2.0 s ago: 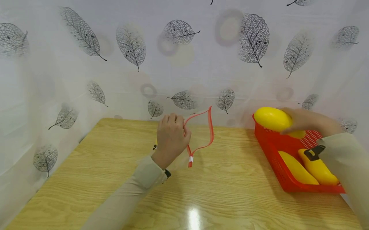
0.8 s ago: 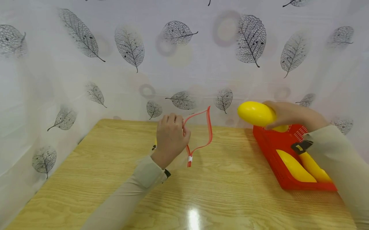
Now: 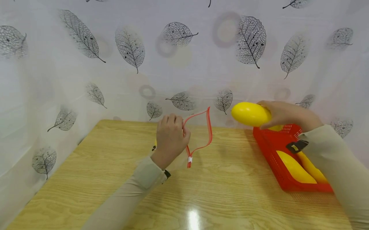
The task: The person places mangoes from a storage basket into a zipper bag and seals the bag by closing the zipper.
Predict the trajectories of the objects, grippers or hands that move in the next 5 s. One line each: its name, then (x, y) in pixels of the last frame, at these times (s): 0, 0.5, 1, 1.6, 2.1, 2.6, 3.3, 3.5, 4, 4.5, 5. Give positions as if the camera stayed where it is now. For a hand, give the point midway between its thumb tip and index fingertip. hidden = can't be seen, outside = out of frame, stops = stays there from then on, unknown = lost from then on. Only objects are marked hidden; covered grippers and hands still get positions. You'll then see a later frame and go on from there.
yellow mango: (255, 115) (247, 115) (241, 115) (235, 117) (228, 120) (220, 123) (213, 129) (211, 131) (207, 135) (205, 138) (188, 148)
right hand: (257, 118) (249, 117) (243, 118) (238, 119) (230, 122) (225, 125) (220, 129) (218, 130) (212, 133) (212, 134) (210, 136)

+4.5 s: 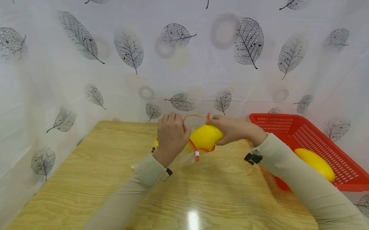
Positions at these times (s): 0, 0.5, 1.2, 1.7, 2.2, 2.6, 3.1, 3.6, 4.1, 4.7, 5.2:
clear zipper bag with red zipper: (187, 144) (187, 145) (186, 145) (185, 143) (185, 138) (184, 130) (179, 121) (176, 134) (180, 138) (182, 142) (182, 143)
yellow mango: (204, 138) (186, 148) (186, 148) (186, 147) (188, 140) (189, 134) (178, 133) (172, 151) (177, 149) (183, 148) (183, 149)
left hand: (182, 124) (182, 124) (180, 124) (180, 128) (179, 127) (173, 117) (166, 107) (169, 115) (172, 121) (173, 122) (175, 123)
right hand: (211, 134) (209, 136) (203, 130) (200, 120) (196, 109) (192, 95) (193, 85) (193, 103) (197, 112) (203, 119) (205, 121)

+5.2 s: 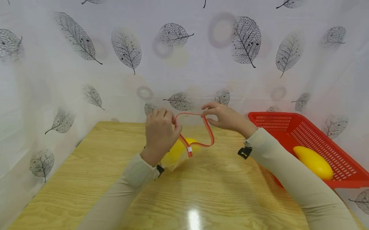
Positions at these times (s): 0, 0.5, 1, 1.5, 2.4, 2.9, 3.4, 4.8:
clear zipper bag with red zipper: (180, 142) (181, 147) (180, 146) (179, 140) (180, 144) (180, 136) (182, 119) (176, 144)
yellow mango: (182, 149) (184, 151) (182, 149) (178, 146) (182, 150) (187, 142) (188, 139) (180, 152)
left hand: (173, 123) (179, 133) (179, 133) (174, 122) (174, 126) (169, 116) (158, 105) (165, 125)
right hand: (204, 120) (202, 117) (197, 117) (199, 116) (206, 131) (201, 114) (195, 88) (202, 125)

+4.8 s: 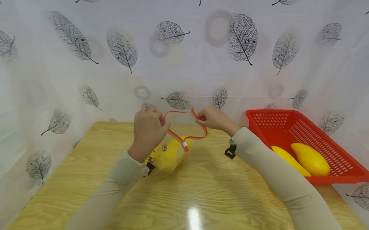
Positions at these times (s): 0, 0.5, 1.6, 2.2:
clear zipper bag with red zipper: (174, 143) (174, 145) (176, 149) (177, 151)
left hand: (162, 124) (165, 125) (168, 128) (174, 123)
right hand: (199, 123) (200, 127) (214, 114) (235, 113)

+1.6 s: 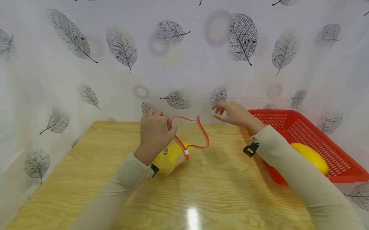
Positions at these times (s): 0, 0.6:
right hand: (214, 113) (234, 113)

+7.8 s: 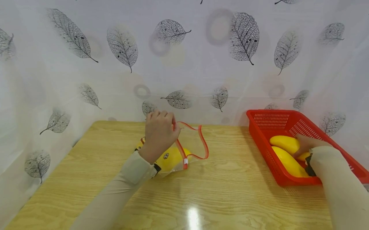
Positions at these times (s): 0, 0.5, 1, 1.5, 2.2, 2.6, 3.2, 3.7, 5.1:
yellow mango: (293, 147) (293, 147) (293, 145) (293, 144) (290, 137) (286, 133) (281, 129) (275, 127) (252, 124)

